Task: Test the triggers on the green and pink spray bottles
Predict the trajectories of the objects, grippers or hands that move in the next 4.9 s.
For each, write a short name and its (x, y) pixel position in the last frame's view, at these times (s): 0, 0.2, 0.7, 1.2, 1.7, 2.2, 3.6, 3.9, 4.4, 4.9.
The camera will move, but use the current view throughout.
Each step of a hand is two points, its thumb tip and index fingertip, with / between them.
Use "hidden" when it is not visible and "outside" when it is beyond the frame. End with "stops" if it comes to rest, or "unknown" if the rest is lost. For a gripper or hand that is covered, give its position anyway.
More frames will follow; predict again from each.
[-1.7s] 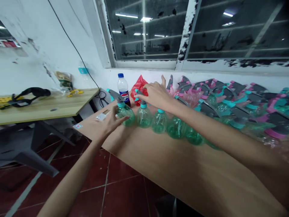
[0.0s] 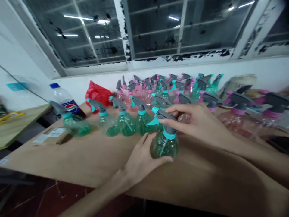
green spray bottle: (166, 143) (184, 144) (198, 143) (203, 141) (204, 141) (203, 144) (203, 140) stops
left hand: (172, 159)/(160, 132) (193, 159)/(181, 132) (207, 158)/(194, 130) (192, 165)/(188, 135) (189, 163)/(186, 139) (188, 161)/(184, 139) (187, 159)/(184, 138) stops
right hand: (163, 122)/(164, 119) (194, 139)/(184, 116) (196, 130)/(193, 116) (199, 129)/(189, 115) (200, 129)/(192, 120) (198, 131)/(189, 126) (194, 126)/(187, 118) (194, 126)/(187, 116) (195, 125)/(188, 116) unknown

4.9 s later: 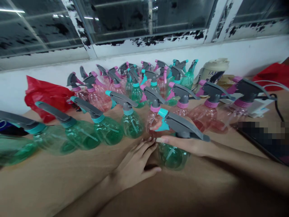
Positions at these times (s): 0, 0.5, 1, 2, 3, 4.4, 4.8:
green spray bottle: (174, 150) (173, 150) (173, 150) (174, 151) (174, 151) outside outside
left hand: (161, 170)/(158, 144) (161, 170)/(157, 145) (161, 170)/(158, 145) (160, 170)/(158, 145) (160, 170)/(158, 145) outside/(14, 199) outside

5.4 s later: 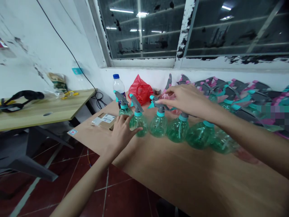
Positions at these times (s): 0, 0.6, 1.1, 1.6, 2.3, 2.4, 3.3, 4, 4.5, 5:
green spray bottle: (138, 123) (141, 116) stops
green spray bottle: (158, 125) (158, 126) (177, 152) (240, 168) outside outside outside outside outside outside
left hand: (140, 127)/(134, 115) (144, 127)/(135, 113) (185, 170)/(173, 143) (266, 195)/(241, 156) outside/(283, 163) (286, 202)/(274, 162) (271, 192)/(269, 169) (269, 191)/(263, 169) (269, 192)/(265, 169) (270, 193)/(265, 170)
right hand: (158, 101)/(165, 100) (154, 108)/(162, 110) (181, 134)/(186, 134) outside/(268, 145) outside outside outside outside outside unknown

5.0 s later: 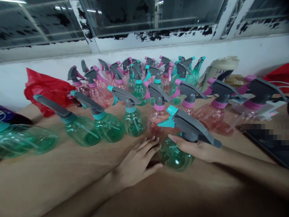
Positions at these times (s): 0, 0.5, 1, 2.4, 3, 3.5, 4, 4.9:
green spray bottle: (178, 151) (178, 151) (179, 152) hidden hidden (185, 154) (182, 154) (180, 158)

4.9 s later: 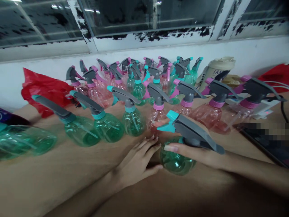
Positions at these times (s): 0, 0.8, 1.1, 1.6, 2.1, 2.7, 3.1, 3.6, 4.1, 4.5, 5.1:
green spray bottle: (179, 156) (101, 201) (41, 216) (32, 166) (46, 149) (59, 139) (57, 135) stops
green spray bottle: (82, 130) (82, 130) (82, 130) (82, 130) (82, 130) (82, 130) (82, 140) (75, 167) (95, 194) (138, 181) (144, 171)
left hand: (162, 167)/(161, 145) (122, 216)/(116, 172) outside/(56, 186) (42, 171)/(20, 152) (45, 157)/(25, 146) (52, 150)/(34, 142) (53, 149)/(32, 137) (54, 190)/(45, 162) (61, 156)/(75, 145) (113, 143)/(101, 126) (111, 133)/(105, 117)
right hand: (165, 146)/(159, 126) outside/(50, 183) outside outside outside/(14, 125) (46, 114)/(63, 104) (50, 120)/(63, 116) (21, 159)/(29, 135) (28, 208)/(71, 179) (124, 203)/(126, 157) (152, 209)/(135, 147)

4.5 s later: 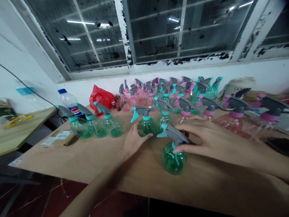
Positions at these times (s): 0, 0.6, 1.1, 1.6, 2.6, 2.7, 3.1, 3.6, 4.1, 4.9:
green spray bottle: (174, 157) (174, 157) (176, 158) (184, 157) (192, 156) (192, 156) (192, 156) (200, 154) (208, 155) (209, 152)
green spray bottle: (147, 127) (147, 121) (149, 120) (149, 120) (153, 119) (155, 119) (155, 120) (158, 118) (154, 118) (159, 119)
left hand: (151, 134)/(141, 122) (148, 128)/(142, 117) (143, 138)/(140, 129) (190, 174)/(182, 141) (153, 125)/(149, 115) (154, 125)/(150, 115) (150, 126)/(142, 115) (169, 122)/(167, 110) (173, 118)/(164, 105) (172, 123)/(164, 107)
right hand: (177, 151)/(172, 134) (187, 170)/(171, 135) (182, 163)/(176, 147) (196, 164)/(180, 135) (200, 161)/(187, 136) (200, 161)/(187, 135) (195, 161)/(181, 138) (199, 151)/(194, 142) (208, 152)/(203, 142) (205, 138)/(202, 120)

